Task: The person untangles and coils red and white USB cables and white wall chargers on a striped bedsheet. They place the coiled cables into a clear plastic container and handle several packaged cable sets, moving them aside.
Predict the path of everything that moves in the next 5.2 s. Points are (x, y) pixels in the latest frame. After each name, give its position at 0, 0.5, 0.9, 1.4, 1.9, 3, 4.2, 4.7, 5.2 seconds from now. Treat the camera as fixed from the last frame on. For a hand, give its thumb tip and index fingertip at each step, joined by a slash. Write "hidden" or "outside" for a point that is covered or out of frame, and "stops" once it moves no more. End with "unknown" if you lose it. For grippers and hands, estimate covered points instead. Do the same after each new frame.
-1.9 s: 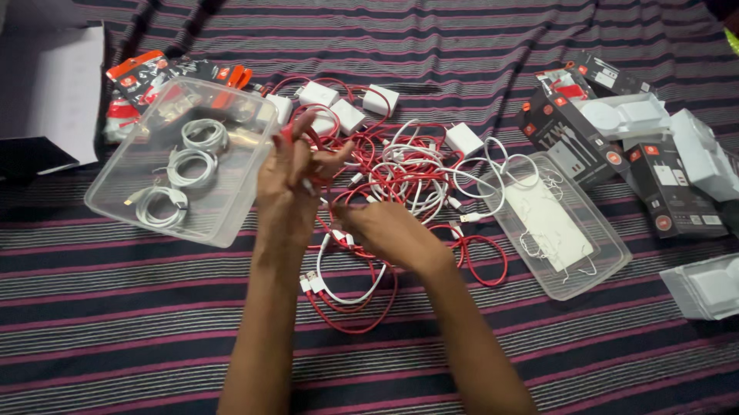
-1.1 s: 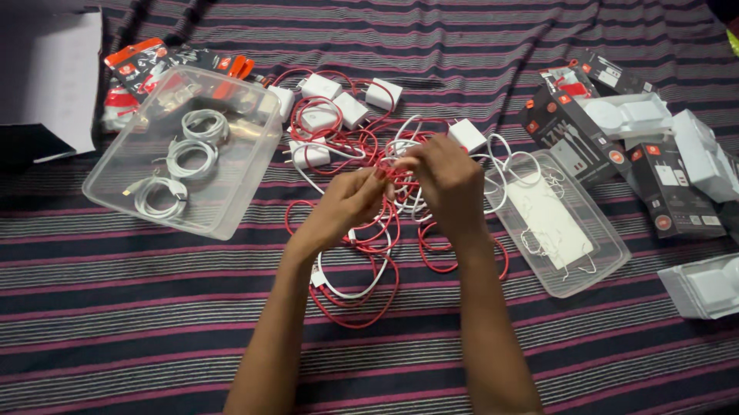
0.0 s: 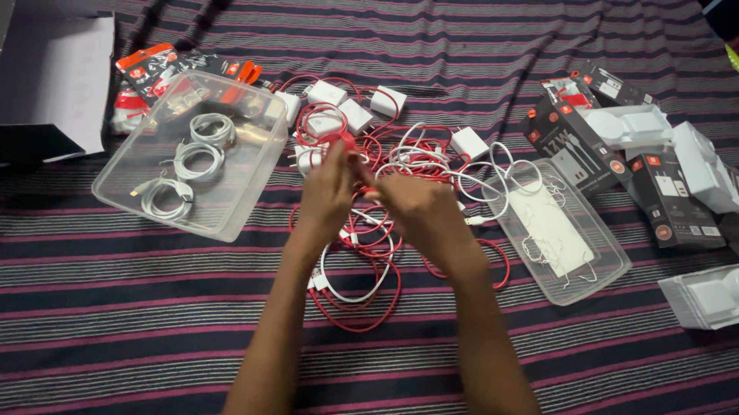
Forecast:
red USB cable: (344, 150) (381, 170) (322, 151) (353, 162) (386, 184) (493, 184) (388, 143) (398, 150) (393, 160)
left hand: (353, 151)/(357, 153) (360, 167)/(374, 188) (309, 135)/(332, 152) (354, 160)/(364, 176) (378, 173)/(393, 197) (489, 177)/(483, 185) (377, 139)/(384, 154) (397, 150)/(391, 158) (397, 161)/(383, 164)
right hand: (374, 198)/(373, 173) (404, 161)/(398, 158) (352, 207)/(344, 196) (348, 198)/(352, 182) (393, 174)/(385, 170) (546, 157)/(548, 157) (434, 147)/(440, 145) (412, 152)/(416, 144) (418, 160)/(413, 146)

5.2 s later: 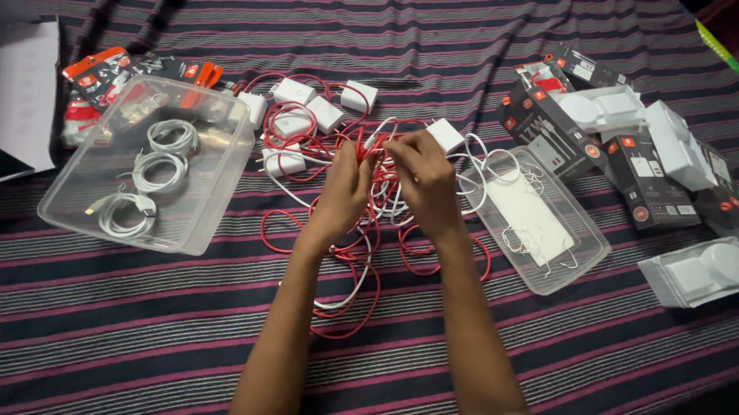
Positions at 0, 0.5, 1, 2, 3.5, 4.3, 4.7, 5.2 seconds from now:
red USB cable: (369, 156) (354, 143) (379, 148) (368, 148) (362, 170) (371, 172) (375, 177) (383, 176)
white twist tie: (376, 143) (385, 148) (384, 152) (365, 157) (362, 159) (376, 160) stops
left hand: (373, 157)/(359, 160) (351, 144)/(354, 143) (363, 150)/(371, 147) (357, 149)/(360, 149) (351, 165)/(360, 154) (373, 165)/(373, 159) (376, 163)/(375, 159) (380, 166)/(379, 163)
right hand: (392, 155)/(386, 141) (396, 155)/(396, 148) (393, 152)/(393, 158) (365, 167)/(367, 146) (368, 171)/(365, 164) (380, 157)/(379, 151) stops

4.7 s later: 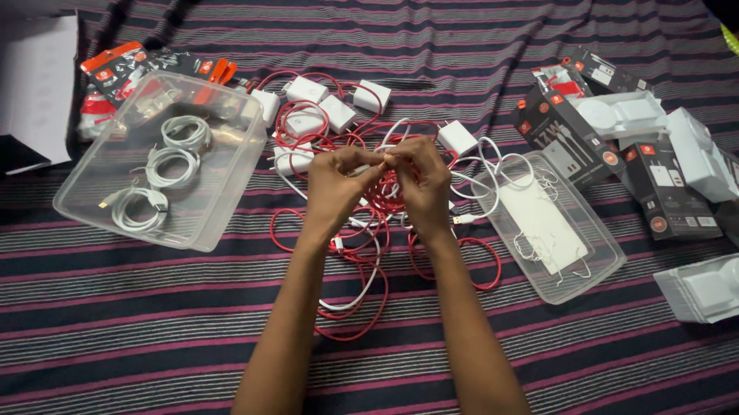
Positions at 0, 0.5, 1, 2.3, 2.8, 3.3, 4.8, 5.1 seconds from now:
red USB cable: (385, 179) (393, 178) (397, 174) (400, 166) (404, 169) (407, 172) (410, 161) (405, 158)
left hand: (385, 164)/(385, 161) (389, 168)/(388, 164) (384, 160)/(390, 151) (382, 155)/(379, 145) (381, 161)/(384, 152) (386, 163)/(384, 159) (376, 152)/(385, 138) (373, 150)/(374, 139)
right hand: (390, 159)/(391, 155) (396, 159)/(394, 154) (398, 152)/(410, 141) (392, 159)/(395, 139) (393, 162)/(394, 147) (397, 159)/(400, 149) (420, 154)/(393, 156) (407, 152)/(394, 144)

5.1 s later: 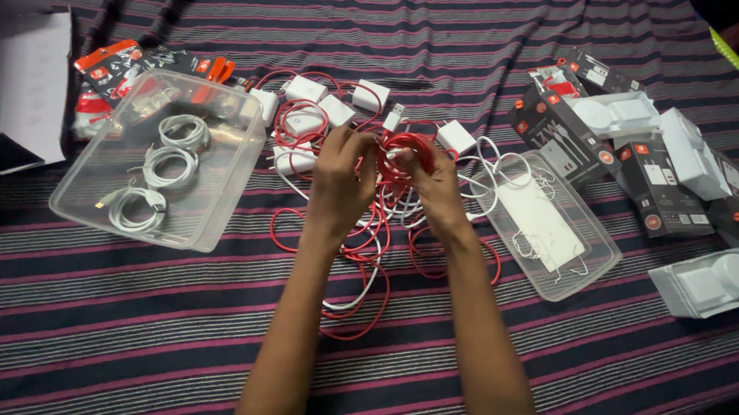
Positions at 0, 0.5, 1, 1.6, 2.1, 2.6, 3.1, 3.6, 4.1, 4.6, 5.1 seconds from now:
red USB cable: (405, 158) (400, 156) (410, 164) (405, 164) (410, 161) (414, 155) (414, 162) (416, 159) (425, 164) (421, 157) (407, 165)
white twist tie: (382, 146) (390, 144) (397, 142) (388, 153) (396, 147) (391, 152) (398, 149) (396, 160) (405, 148) (414, 137) (408, 138)
left hand: (373, 150)/(374, 138) (371, 148)/(379, 150) (383, 145)/(384, 139) (375, 152)/(375, 155) (380, 158)/(388, 137) (380, 155)/(382, 166) (392, 152)/(394, 140) (384, 162)/(388, 169) (403, 158)/(398, 160) (373, 140)/(383, 140) (392, 159)/(402, 153)
right hand: (407, 152)/(394, 144) (401, 181)/(388, 174) (437, 140)/(404, 143) (415, 164)/(398, 159) (429, 158)/(422, 146) (423, 164)/(415, 163) (433, 154)/(427, 144) (423, 160)/(415, 162) (446, 158)/(440, 145) (444, 142)/(445, 133) (420, 154)/(420, 142)

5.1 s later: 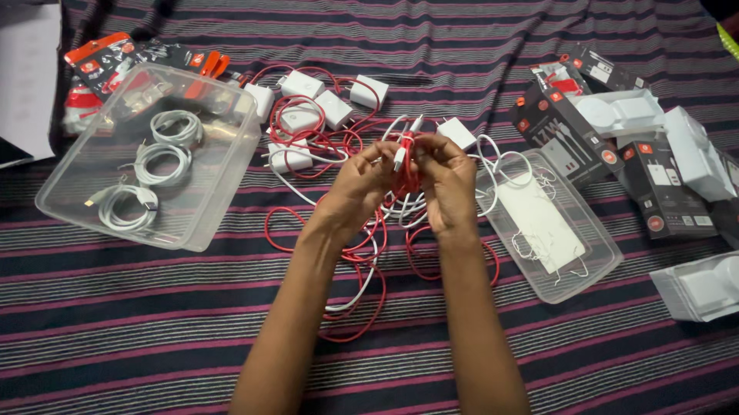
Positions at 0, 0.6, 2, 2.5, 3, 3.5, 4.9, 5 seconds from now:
red USB cable: (406, 164) (399, 160) (399, 163) (392, 169) (397, 175) (404, 168) (389, 167) (389, 165)
white twist tie: (406, 137) (391, 137) (391, 141) hidden hidden hidden hidden hidden
left hand: (390, 159)/(401, 152) (371, 152)/(381, 138) (389, 163)/(381, 137) (388, 166)/(389, 144) (396, 174)/(395, 154) (389, 175)/(399, 156) (380, 157)/(375, 139) (375, 154)/(370, 137)
right hand: (419, 153)/(420, 141) (396, 168)/(407, 124) (418, 148)/(408, 137) (407, 177)/(415, 153) (393, 191)/(400, 162) (415, 172)/(416, 145) (396, 177)/(404, 144) (397, 177)/(407, 140)

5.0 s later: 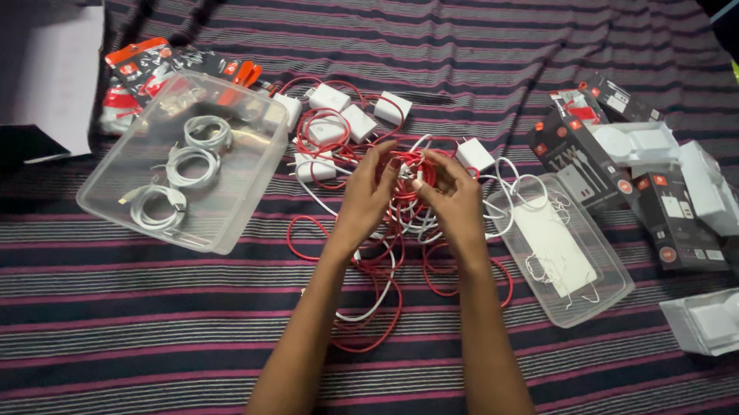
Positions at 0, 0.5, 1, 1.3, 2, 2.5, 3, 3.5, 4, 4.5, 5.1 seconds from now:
red USB cable: (409, 173) (421, 170) (412, 170) (413, 166) (413, 163) (412, 168) (418, 164) (415, 166) (451, 141) (430, 173) (432, 177)
large clear plastic container: (186, 161) (192, 172) (164, 209) (157, 201) stops
black pouch with orange header: (230, 70) (230, 70) (227, 76) (228, 74) (266, 72) (319, 93) (362, 104) (388, 97) (421, 141) (402, 120) (397, 117)
orange-topped pouch with red insert: (144, 67) (144, 67) (152, 71) (153, 73) (226, 76) (230, 91) (215, 104) stops
black cable pouch with orange header: hidden hidden hidden hidden hidden (283, 88) (282, 99) (287, 97) (216, 93) stops
clear-front pouch with red insert: hidden hidden hidden hidden hidden hidden (324, 101) (311, 102) (297, 104) stops
left hand: (396, 161)/(392, 144) (253, 72)/(236, 89) (246, 119)/(200, 71) (268, 138)/(239, 72) (272, 80)/(275, 76) (324, 123)/(318, 119) (368, 154)/(357, 132) (354, 126)/(340, 138) (392, 147)/(401, 144) (397, 164)/(395, 160) (415, 168)/(407, 144)
right hand: (416, 185)/(428, 149) (419, 179)/(442, 143) (411, 177)/(428, 146) (413, 176)/(428, 146) (414, 172)/(430, 144) (410, 174)/(422, 146) (415, 165)/(425, 142) (429, 155)/(431, 140) (405, 162)/(440, 122) (416, 157)/(406, 155) (426, 160)/(417, 155)

